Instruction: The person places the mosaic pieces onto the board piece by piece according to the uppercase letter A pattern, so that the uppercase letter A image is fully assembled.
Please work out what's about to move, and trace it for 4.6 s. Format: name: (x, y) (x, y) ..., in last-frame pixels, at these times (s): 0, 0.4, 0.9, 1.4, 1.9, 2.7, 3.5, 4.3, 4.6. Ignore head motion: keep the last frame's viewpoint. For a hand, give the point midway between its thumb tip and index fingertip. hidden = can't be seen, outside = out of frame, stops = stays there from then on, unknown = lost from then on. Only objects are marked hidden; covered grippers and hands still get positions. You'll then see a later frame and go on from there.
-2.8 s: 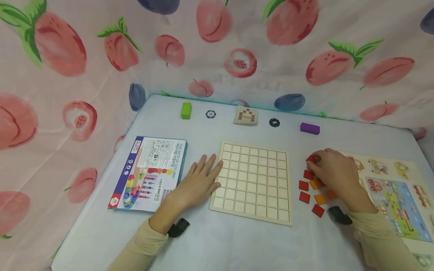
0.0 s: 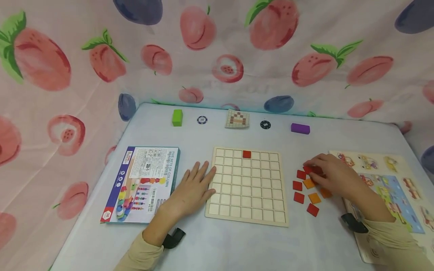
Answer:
red square tile: (309, 169) (309, 168) (295, 163) (260, 163) (256, 163) stops
red square tile: (317, 170) (317, 170) (317, 170) (317, 170) (317, 170) hidden (321, 166) (281, 168) (267, 174)
right hand: (306, 172) (308, 171) (293, 165) (260, 165) (256, 165) (296, 170) (319, 171) (279, 171) (266, 175)

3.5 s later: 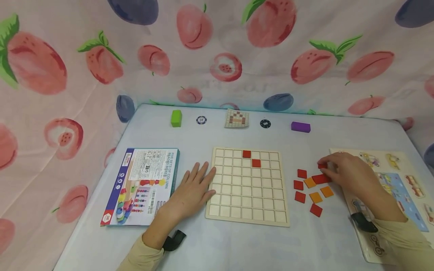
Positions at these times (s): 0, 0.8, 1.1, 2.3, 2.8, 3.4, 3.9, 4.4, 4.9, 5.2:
red square tile: (322, 165) (281, 168) (267, 173) stops
red square tile: (302, 174) (302, 174) (302, 174) (302, 174) (301, 172) (298, 172) (269, 181) stops
right hand: (320, 169) (279, 170) (266, 175) (305, 178) (301, 176) (295, 176) (269, 183) (266, 186) (295, 183) (315, 182)

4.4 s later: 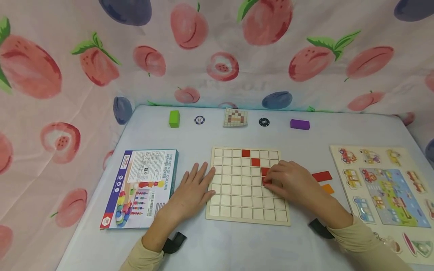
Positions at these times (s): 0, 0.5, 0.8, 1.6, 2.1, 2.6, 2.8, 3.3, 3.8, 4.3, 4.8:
red square tile: (317, 178) (317, 178) (317, 178) (309, 175) (270, 193) stops
red square tile: (326, 175) (326, 175) (326, 175) (326, 175) (326, 175) (326, 175) (326, 175) (326, 175) (324, 173) (262, 164) (237, 162)
right hand: (266, 185) (295, 181) (315, 180) (308, 178) (270, 195) (269, 196) (276, 193) (321, 180) (320, 176) (262, 166) (236, 164)

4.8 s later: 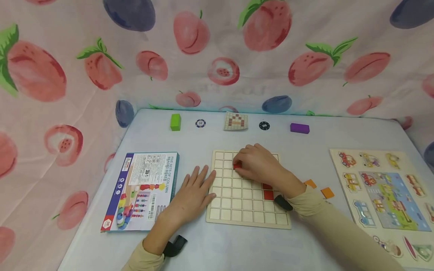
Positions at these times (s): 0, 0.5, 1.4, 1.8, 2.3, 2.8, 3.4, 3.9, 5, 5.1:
red square tile: hidden hidden (298, 186) (299, 183) (284, 177) (238, 173) (227, 172) stops
red square tile: (300, 199) (300, 199) (300, 199) (300, 199) (300, 199) hidden hidden hidden (294, 190) (287, 187)
right hand: (237, 167) (237, 167) (297, 187) (297, 186) (283, 179) (238, 175) (228, 175) (258, 182) (290, 192) (284, 189)

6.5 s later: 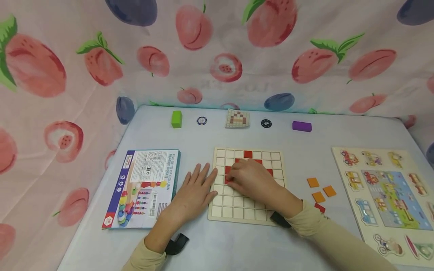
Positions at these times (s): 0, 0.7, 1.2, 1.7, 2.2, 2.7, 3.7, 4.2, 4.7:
red square tile: (320, 209) (320, 210) (319, 211) (295, 200) (233, 196) (228, 189) stops
orange square tile: (313, 182) (313, 182) (313, 182) (313, 182) (313, 182) (313, 182) (313, 182) (295, 179) (246, 185)
right hand: (230, 183) (281, 198) (315, 214) (291, 203) (233, 197) (229, 192) (310, 184) (293, 181) (245, 185)

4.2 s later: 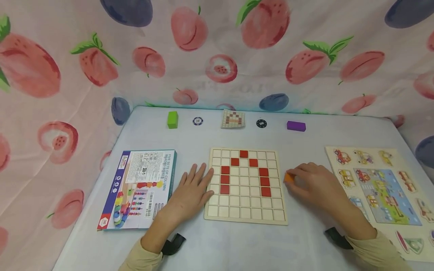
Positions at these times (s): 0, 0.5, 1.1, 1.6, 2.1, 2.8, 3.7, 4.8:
orange square tile: (290, 178) (241, 184) (234, 180) stops
orange square tile: (312, 195) (312, 195) (312, 195) (313, 194) (313, 193) (262, 182) (244, 180) (244, 181)
orange square tile: (323, 189) (323, 189) (323, 189) (323, 189) (323, 189) (323, 189) (323, 189) (312, 186)
right hand: (288, 179) (241, 184) (239, 183) (284, 190) (308, 195) (261, 182) (249, 184) (309, 189)

